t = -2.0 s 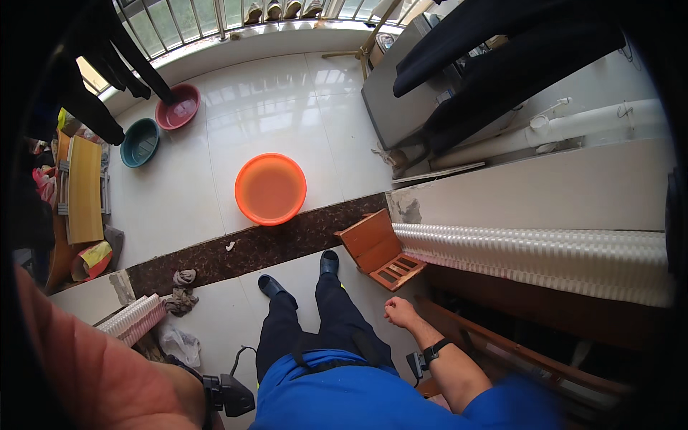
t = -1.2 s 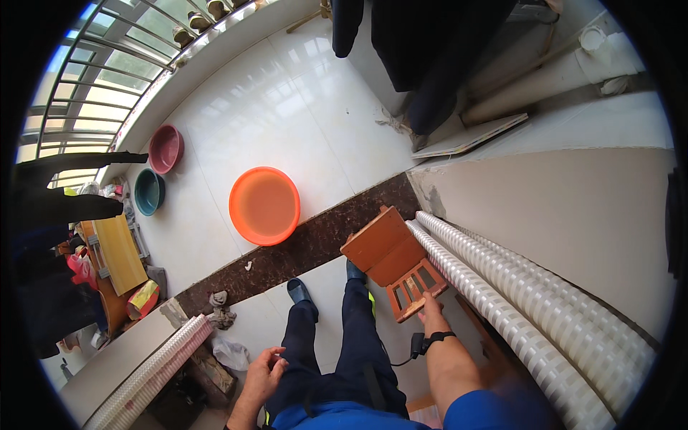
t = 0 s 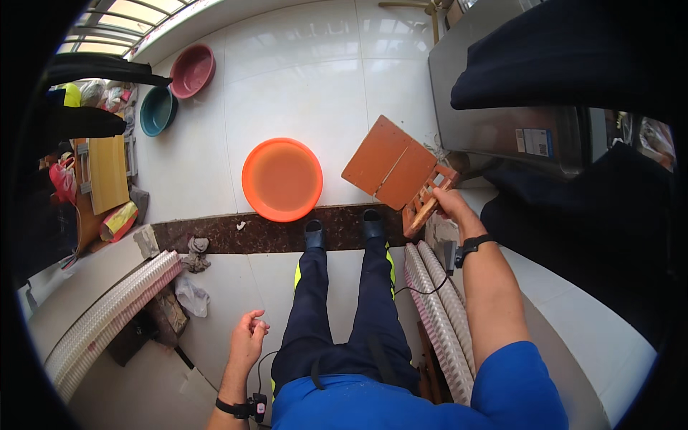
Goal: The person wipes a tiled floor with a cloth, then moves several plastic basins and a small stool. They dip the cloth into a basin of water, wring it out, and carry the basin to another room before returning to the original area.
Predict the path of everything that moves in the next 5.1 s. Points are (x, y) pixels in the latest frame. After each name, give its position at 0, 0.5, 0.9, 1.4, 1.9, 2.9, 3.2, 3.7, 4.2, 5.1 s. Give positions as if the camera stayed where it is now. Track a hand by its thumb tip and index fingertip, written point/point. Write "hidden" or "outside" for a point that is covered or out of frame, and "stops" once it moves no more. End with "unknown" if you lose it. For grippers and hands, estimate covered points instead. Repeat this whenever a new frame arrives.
small wooden chair: (399, 174) (419, 165) (403, 167) stops
left hand: (264, 322)/(264, 312) (303, 341)/(302, 332) (300, 366)/(300, 357) (267, 388)/(266, 383) (288, 394)/(289, 389) (284, 393)/(283, 387) (278, 396)/(278, 391) (249, 391)/(250, 387) (193, 357)/(195, 354) (191, 282)/(192, 280)
right hand: (432, 189)/(433, 200) (469, 170)/(472, 176) (407, 220)/(409, 214) (313, 329)/(316, 320) (295, 316)/(301, 308) outside outside (239, 372)/(239, 359) (259, 295)/(267, 292) (249, 326)/(256, 322)

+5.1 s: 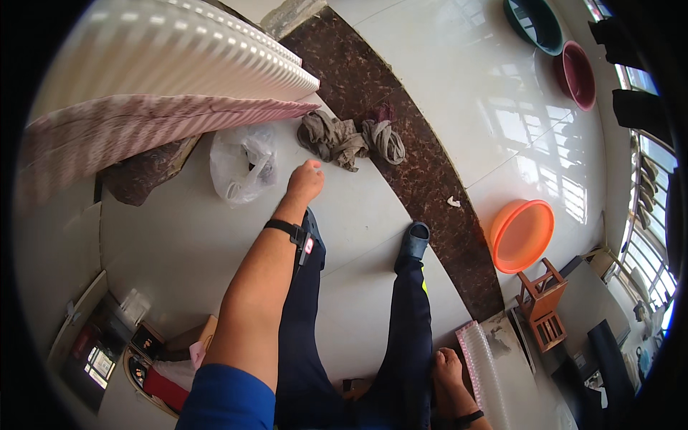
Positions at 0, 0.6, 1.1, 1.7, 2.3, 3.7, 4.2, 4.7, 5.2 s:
grey and maroon cloth: (384, 138) (386, 134) (400, 203) (483, 408) outside (562, 378) (548, 388) (533, 393) (505, 404)
left hand: (321, 172)/(317, 164) (387, 159)/(389, 132) (391, 223)/(390, 214) outside outside (570, 389)/(565, 379) (553, 402)/(552, 390) (537, 404)/(533, 395) (508, 415)/(504, 406)
right hand: (437, 354)/(441, 351) (430, 358)/(429, 359) (444, 360)/(441, 360) (501, 396)/(479, 390) outside (583, 371)/(579, 369) (583, 370)/(585, 376) (580, 369)/(582, 373) (581, 377)/(582, 376)

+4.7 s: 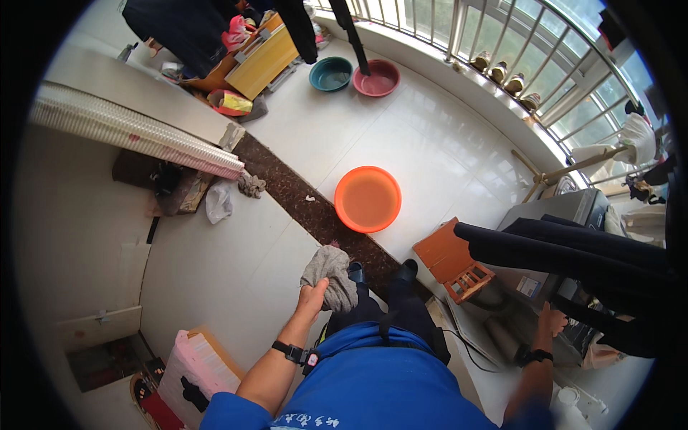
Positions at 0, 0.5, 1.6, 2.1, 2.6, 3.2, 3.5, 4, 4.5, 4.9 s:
grey and maroon cloth: (330, 276) (294, 285) (242, 346) (224, 353) (198, 338) (189, 344) (163, 343) (153, 346) (134, 354) (121, 351)
dark smartphone: (564, 292) hidden (309, 246) (244, 264) (210, 258) (151, 251) (149, 262) (128, 274) (113, 318) (109, 342)
left hand: (326, 280)/(325, 274) (290, 289)/(295, 285) (238, 349)/(246, 354) (221, 355)/(222, 354) (195, 341)/(201, 346) (186, 344)/(194, 349) (160, 344)/(167, 348) (151, 347)/(157, 352) (133, 355)/(137, 357) (121, 354)/(123, 353)
right hand: (548, 305)/(565, 313) (547, 308)/(559, 311) (315, 253)/(339, 230) (242, 268)/(263, 245) (211, 260)/(218, 253) (147, 252)/(151, 238) (145, 261)/(149, 250) (126, 275)/(129, 266) (109, 316)/(113, 312) (107, 338)/(110, 338)

